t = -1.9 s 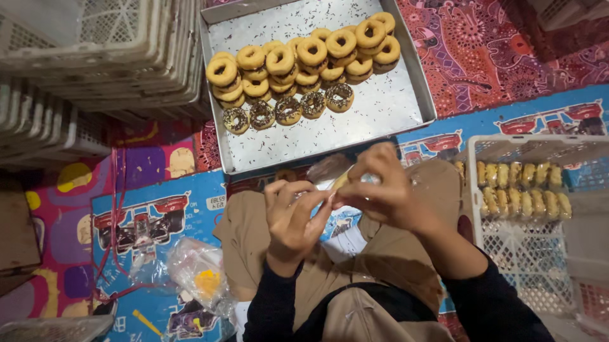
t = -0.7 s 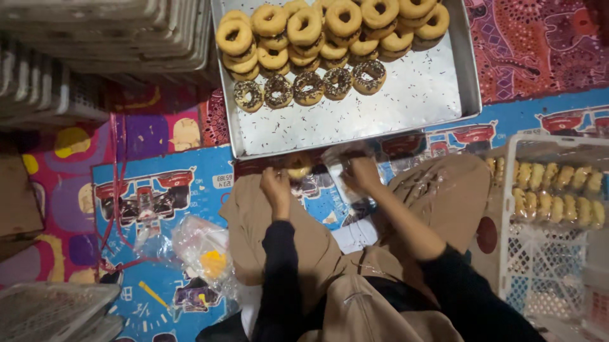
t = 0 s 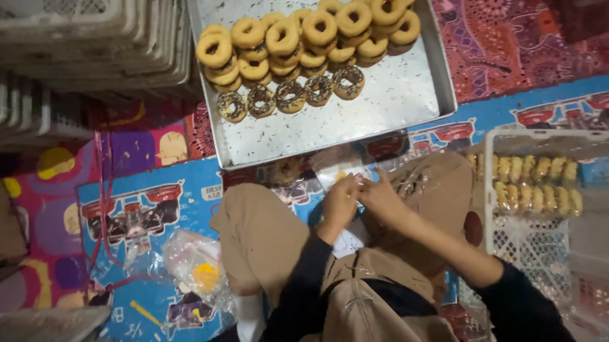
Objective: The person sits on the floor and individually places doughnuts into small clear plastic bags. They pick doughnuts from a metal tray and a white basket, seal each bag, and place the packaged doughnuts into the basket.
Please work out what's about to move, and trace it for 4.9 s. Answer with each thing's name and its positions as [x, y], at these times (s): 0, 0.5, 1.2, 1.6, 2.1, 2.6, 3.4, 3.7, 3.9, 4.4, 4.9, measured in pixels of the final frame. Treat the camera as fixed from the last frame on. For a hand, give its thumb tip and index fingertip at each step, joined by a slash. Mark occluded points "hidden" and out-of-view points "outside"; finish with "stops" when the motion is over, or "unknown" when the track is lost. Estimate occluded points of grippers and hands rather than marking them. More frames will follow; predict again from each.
chocolate sprinkle doughnut: [347, 83] [353, 80] [305, 170] [325, 180] [321, 186] [310, 196] [291, 212] [281, 200] [290, 189] [317, 180] [350, 212]
clear bag with yellow logo: [359, 182] [256, 157] [276, 157] [263, 160] [274, 170] [264, 194] [268, 224] [263, 211] [276, 201] [315, 188] [347, 215]
left hand: [357, 184]/[361, 177] [236, 147]/[246, 144] [261, 165]/[270, 144] [243, 165]/[250, 152] [258, 170]/[254, 161] [266, 209]/[246, 172] [325, 233]/[276, 165] [300, 210]/[277, 168] [307, 207]/[285, 150] [281, 202]/[290, 182] [326, 221]/[317, 212]
right hand: [361, 196]/[353, 192] [336, 110]/[357, 90] [311, 193]/[322, 164] [326, 202]/[341, 170] [324, 209]/[332, 176] [317, 219]/[322, 183] [323, 223]/[381, 149] [326, 222]/[353, 160] [323, 200]/[345, 160] [319, 182]/[319, 160] [370, 188]/[382, 159]

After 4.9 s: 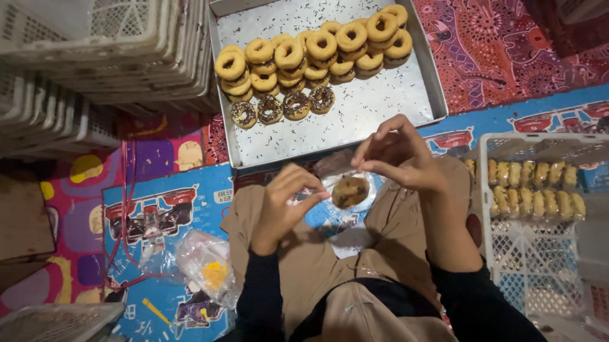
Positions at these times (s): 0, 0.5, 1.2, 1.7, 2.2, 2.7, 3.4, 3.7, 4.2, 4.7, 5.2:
doughnut in clear plastic bag: [291, 174] [291, 174] [291, 174] [291, 174] [291, 174] [291, 174] [325, 187] [539, 199] [504, 223] [500, 215] hidden
chocolate sprinkle doughnut: [349, 191] [323, 191] [276, 198] [284, 220] [281, 241] [278, 217] [321, 204] [525, 215] [508, 238] [500, 233] [500, 233]
clear bag with yellow logo: [345, 190] [323, 193] [277, 194] [285, 224] [279, 235] [278, 220] [321, 204] [525, 215] [508, 238] [500, 233] [500, 233]
left hand: [327, 199]/[320, 190] [323, 210]/[317, 204] [250, 179]/[249, 180] [283, 237]/[273, 223] [254, 218]/[253, 220] [267, 224]/[264, 226] [310, 203]/[310, 190] [375, 216]/[385, 204] [359, 189]/[370, 189] [214, 187]/[211, 191] [155, 211]/[163, 205]
right hand: [366, 165]/[376, 138] [333, 216]/[336, 204] [283, 174]/[281, 177] [296, 230]/[294, 232] [283, 204]/[283, 205] [283, 213]/[291, 214] [313, 207]/[327, 177] [503, 210]/[559, 201] [491, 217]/[521, 214] [257, 275]/[258, 258] [311, 231]/[309, 235]

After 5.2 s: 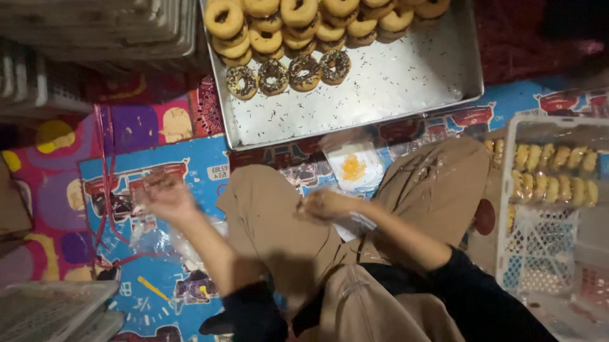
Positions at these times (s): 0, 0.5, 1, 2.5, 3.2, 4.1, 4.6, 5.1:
chocolate sprinkle doughnut: [334, 66] [334, 66] [334, 66] [334, 66] [331, 151] [357, 228] [328, 233] [329, 223]
clear bag with yellow logo: [352, 165] [344, 168] [346, 165] [283, 157] [270, 125] [361, 228] [335, 226] [331, 227]
left hand: [136, 190]/[145, 184] [337, 179]/[339, 178] [350, 183]/[338, 161] [252, 146]/[264, 143] [241, 123]/[267, 100] [335, 189]/[330, 178] [321, 237]/[325, 226] [329, 239]/[325, 240]
right hand: [310, 208]/[307, 212] [334, 158]/[326, 134] [333, 150]/[331, 135] [322, 173]/[315, 140] [338, 176]/[348, 144] [362, 193]/[360, 175] [347, 212]/[352, 211] [338, 236]/[335, 227]

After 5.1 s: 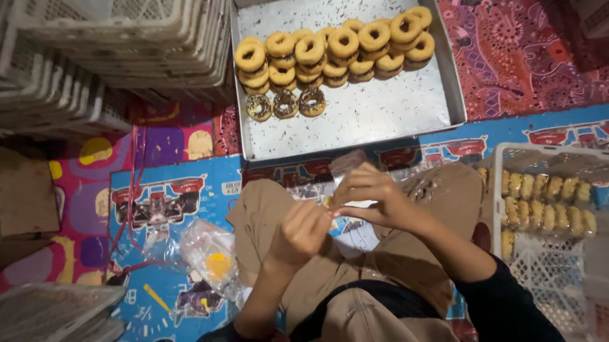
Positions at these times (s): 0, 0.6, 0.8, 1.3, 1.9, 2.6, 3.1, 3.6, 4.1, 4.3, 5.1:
chocolate sprinkle doughnut: [329, 202] [296, 214] [298, 201] [301, 189] [314, 175] stops
chocolate sprinkle doughnut: [311, 102] [311, 102] [311, 102] [311, 102] [311, 102] [311, 102] [311, 102] [311, 102] [317, 152] [317, 180] [368, 210]
clear bag with yellow logo: [331, 202] [295, 207] [298, 195] [300, 192] [314, 178] stops
clear bag with yellow logo: hidden [356, 186] [356, 186] [352, 195] [346, 187] [352, 166] [248, 192] [228, 180] [260, 163] [279, 167] [367, 214]
left hand: [329, 219]/[326, 216] [281, 180]/[282, 178] [285, 173]/[284, 175] [288, 194]/[285, 194] [331, 190]/[325, 183] [372, 186]/[374, 177] [220, 192]/[223, 187] [222, 186]/[216, 180] [240, 165]/[251, 157] [258, 169]/[268, 159] [355, 192]/[352, 187]
right hand: [337, 216]/[334, 207] [372, 194]/[371, 180] [309, 182]/[308, 180] [358, 184]/[360, 179] [344, 178]/[346, 176] [362, 187]/[353, 169] [349, 232]/[320, 200] [307, 118]/[329, 90] [331, 164]/[332, 146] [330, 204]/[334, 178] [376, 187]/[374, 174]

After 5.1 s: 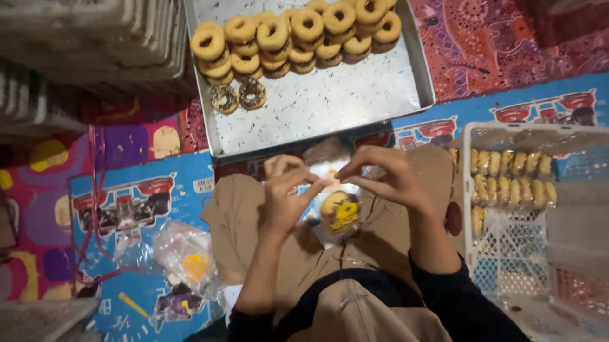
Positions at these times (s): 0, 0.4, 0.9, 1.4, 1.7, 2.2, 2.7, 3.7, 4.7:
chocolate sprinkle doughnut: [339, 209] [322, 205] [296, 198] [267, 207] [273, 190] hidden hidden hidden hidden
chocolate sprinkle doughnut: [252, 94] [252, 94] [252, 94] [252, 94] [252, 94] [252, 94] [252, 94] [257, 161] [324, 199]
clear bag with yellow logo: [340, 211] [343, 204] [294, 196] [268, 207] [273, 193] hidden hidden hidden hidden
clear bag with yellow logo: [332, 182] [332, 182] [332, 182] [332, 182] [330, 176] [316, 170] [245, 161] [252, 162] [324, 201]
left hand: [328, 188]/[324, 184] [341, 212]/[338, 203] [286, 196]/[285, 195] [252, 208]/[241, 204] [261, 198]/[251, 197] [318, 170]/[293, 158] [211, 161]/[221, 153] [265, 160]/[241, 138] [313, 208]/[311, 200]
right hand: [347, 183]/[345, 170] [354, 211]/[348, 197] [377, 168]/[376, 153] [287, 199]/[286, 207] [318, 183]/[320, 183] [329, 182]/[329, 181] [262, 188]/[243, 175] [283, 181]/[282, 156] [368, 175]/[363, 160]

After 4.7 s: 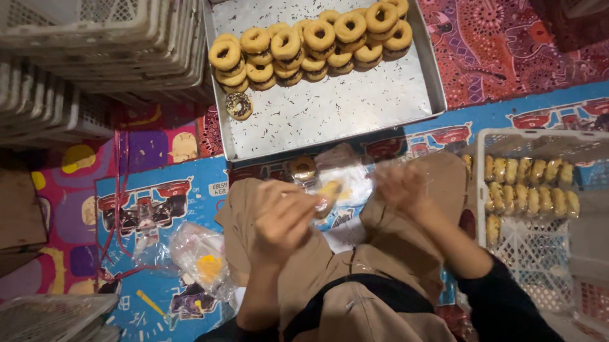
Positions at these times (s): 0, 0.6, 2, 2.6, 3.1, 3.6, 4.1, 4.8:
chocolate sprinkle doughnut: [303, 168] [303, 168] [546, 225] [517, 231] stops
chocolate sprinkle doughnut: hidden hidden [559, 224] [530, 232] stops
chocolate sprinkle doughnut: [326, 198] [277, 219] [568, 228] hidden hidden hidden hidden hidden
chocolate sprinkle doughnut: [238, 105] [238, 105] [238, 105] [238, 105] [238, 105] [238, 105] [252, 102] [276, 177]
clear bag with yellow logo: [303, 170] [303, 170] [546, 225] [517, 231] stops
clear bag with yellow logo: hidden hidden [559, 224] [530, 232] stops
clear bag with yellow logo: [325, 198] [276, 218] [571, 225] hidden hidden hidden hidden hidden
clear bag with yellow logo: [344, 182] [344, 182] [344, 182] [344, 182] [334, 194] [284, 174] [207, 184] [269, 177]
left hand: [315, 205]/[314, 197] [264, 222]/[261, 228] [394, 184]/[399, 174] [288, 193]/[300, 185] [310, 189]/[306, 182] [256, 178]/[268, 166] [186, 192]/[198, 183] [273, 178]/[258, 159]
right hand: [373, 178]/[367, 163] [294, 220]/[294, 226] [538, 222]/[574, 227] [428, 179]/[431, 172] [337, 193]/[338, 190] [295, 205]/[283, 178] [245, 118]/[254, 95] [293, 182]/[292, 164]

